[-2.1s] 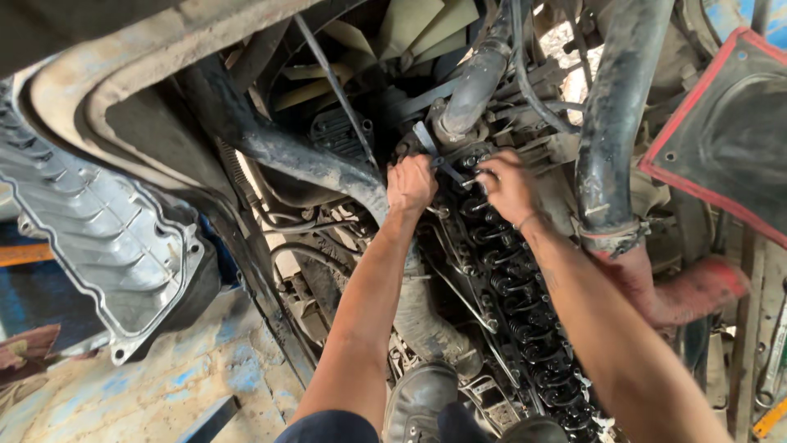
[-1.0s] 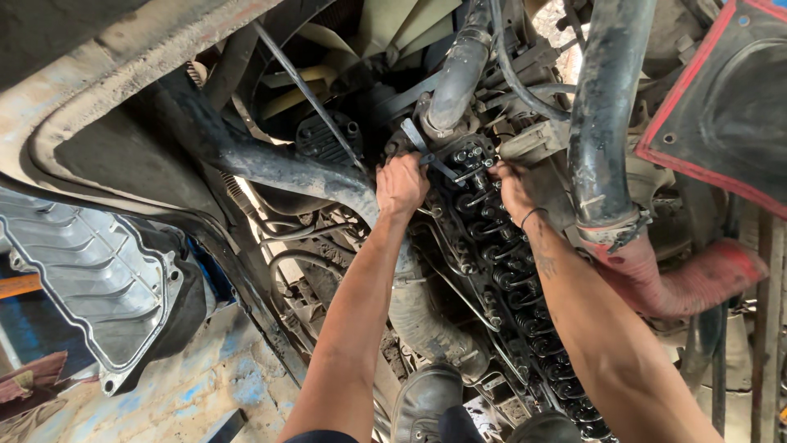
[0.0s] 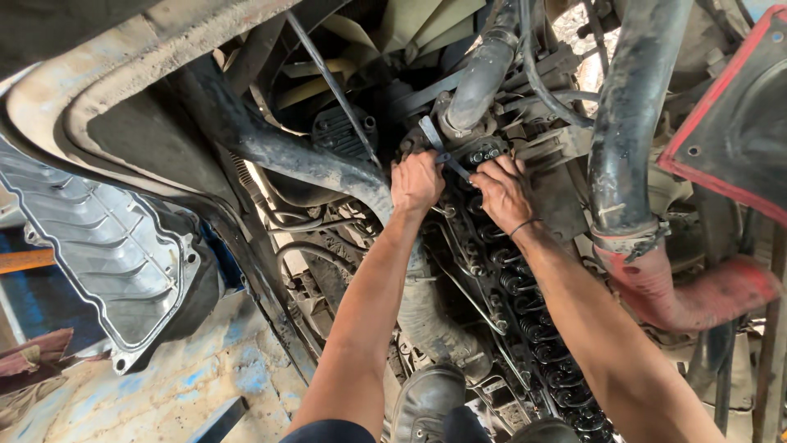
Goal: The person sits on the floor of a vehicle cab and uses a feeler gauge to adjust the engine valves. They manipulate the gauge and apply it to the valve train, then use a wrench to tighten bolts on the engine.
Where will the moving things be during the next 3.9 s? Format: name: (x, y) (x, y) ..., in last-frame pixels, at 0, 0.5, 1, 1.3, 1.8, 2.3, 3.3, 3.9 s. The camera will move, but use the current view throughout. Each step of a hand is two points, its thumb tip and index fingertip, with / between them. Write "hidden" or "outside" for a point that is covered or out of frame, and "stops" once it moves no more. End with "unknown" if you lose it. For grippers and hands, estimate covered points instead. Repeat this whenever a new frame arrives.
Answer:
metal feeler gauge with fanned blades: (444, 155) (444, 156) (440, 158) (436, 159) (425, 149) (455, 181) stops
left hand: (441, 164)/(437, 156) (438, 165)/(431, 156) (438, 170)/(432, 160) (431, 171)/(423, 168) (422, 168)/(423, 158) (445, 192)/(445, 179) (445, 192)/(441, 181) (445, 193)/(438, 178)
right hand: (477, 184)/(471, 179) (477, 184)/(473, 182) (477, 187)/(471, 183) (511, 213)/(510, 198) (530, 331)/(539, 314) (524, 335)/(533, 322) (515, 332)/(527, 315) (516, 332)/(526, 315)

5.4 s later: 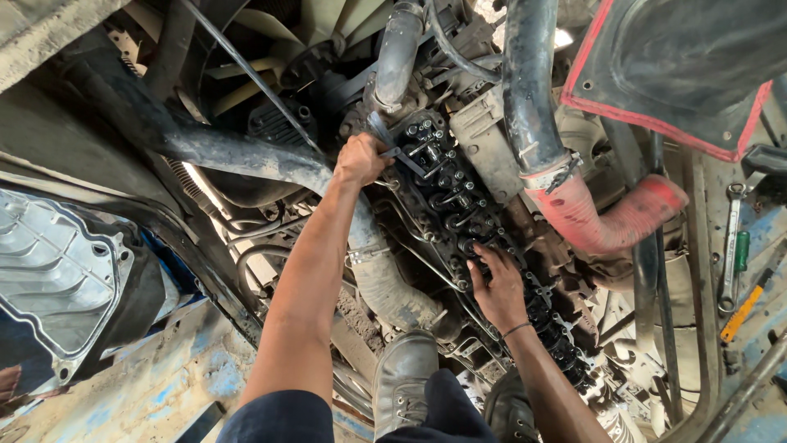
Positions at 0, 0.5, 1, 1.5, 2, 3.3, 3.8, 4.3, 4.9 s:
right hand: (471, 263)/(477, 246) (453, 211)/(453, 197) (433, 174)/(431, 174) (439, 176)/(436, 175) (436, 176)/(434, 174) (439, 172)/(434, 171) (441, 172)/(431, 171) (438, 174)/(430, 173) (434, 173)/(429, 171)

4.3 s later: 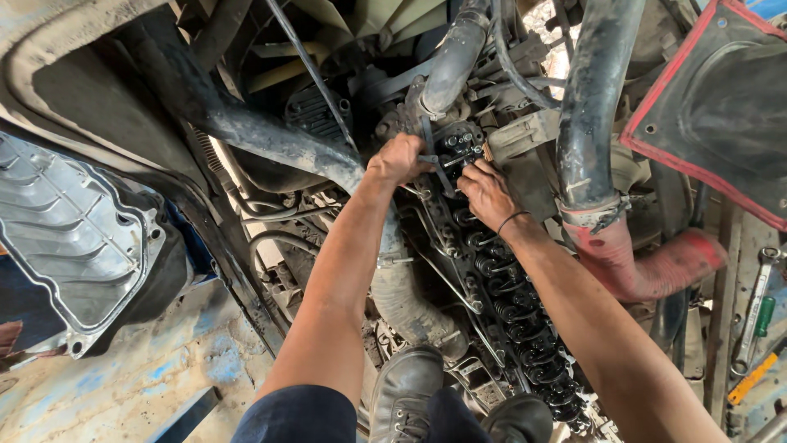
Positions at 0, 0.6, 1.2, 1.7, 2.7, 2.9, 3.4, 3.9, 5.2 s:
metal feeler gauge with fanned blades: (434, 158) (436, 159) (436, 160) (433, 161) outside hidden hidden hidden hidden
right hand: (472, 192)/(464, 189) (469, 190)/(464, 187) (464, 190)/(463, 186) (500, 259)/(502, 244) outside unknown

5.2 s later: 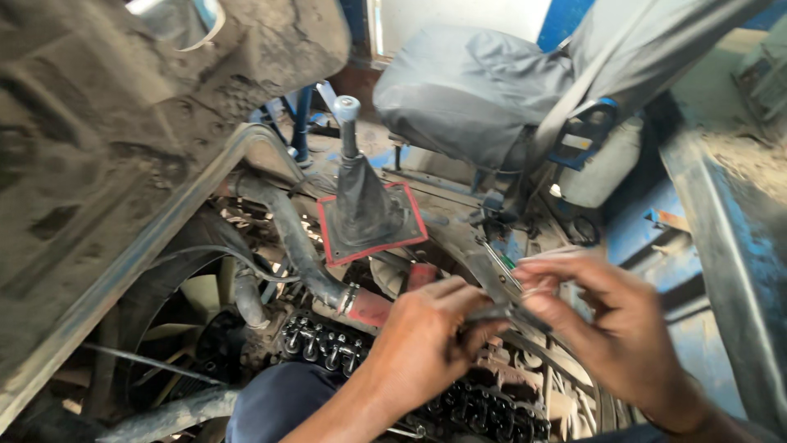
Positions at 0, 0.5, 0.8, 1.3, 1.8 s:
metal feeler gauge with fanned blades: (507, 313) (527, 329) (529, 332) stops
left hand: (499, 327)/(497, 303) (514, 364)/(511, 336) (535, 360)/(531, 336) (524, 320)/(533, 341) (517, 314)/(519, 320)
right hand: (532, 300)/(526, 269) (544, 283)/(543, 271) (543, 282)/(544, 270) (537, 276)/(535, 264) (544, 275)/(539, 264)

